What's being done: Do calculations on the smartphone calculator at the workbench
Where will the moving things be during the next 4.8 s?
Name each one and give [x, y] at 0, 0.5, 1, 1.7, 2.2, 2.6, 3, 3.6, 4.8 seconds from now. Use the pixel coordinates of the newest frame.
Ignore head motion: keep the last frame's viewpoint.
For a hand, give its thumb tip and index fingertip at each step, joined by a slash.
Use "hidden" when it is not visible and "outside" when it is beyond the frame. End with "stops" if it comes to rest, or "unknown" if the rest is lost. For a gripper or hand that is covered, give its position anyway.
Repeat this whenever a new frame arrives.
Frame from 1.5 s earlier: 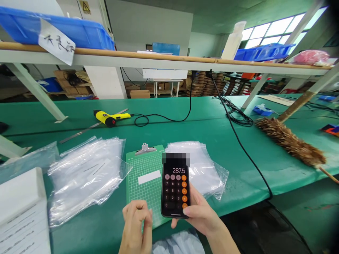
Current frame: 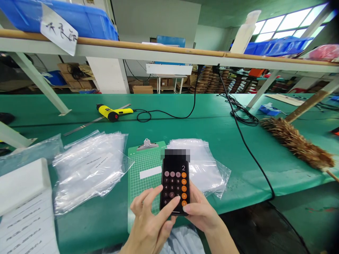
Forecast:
left hand: [167, 217]/[177, 198] [159, 229]/[169, 202] [154, 232]/[164, 206] [164, 213]/[171, 190] [165, 210]/[168, 196] [157, 206]/[161, 206] [160, 206]/[170, 197] [168, 201]/[175, 183] [154, 210]/[161, 196]
right hand: [183, 210]/[172, 177] [184, 207]/[173, 177] [188, 173]/[171, 177] [183, 208]/[172, 179] stops

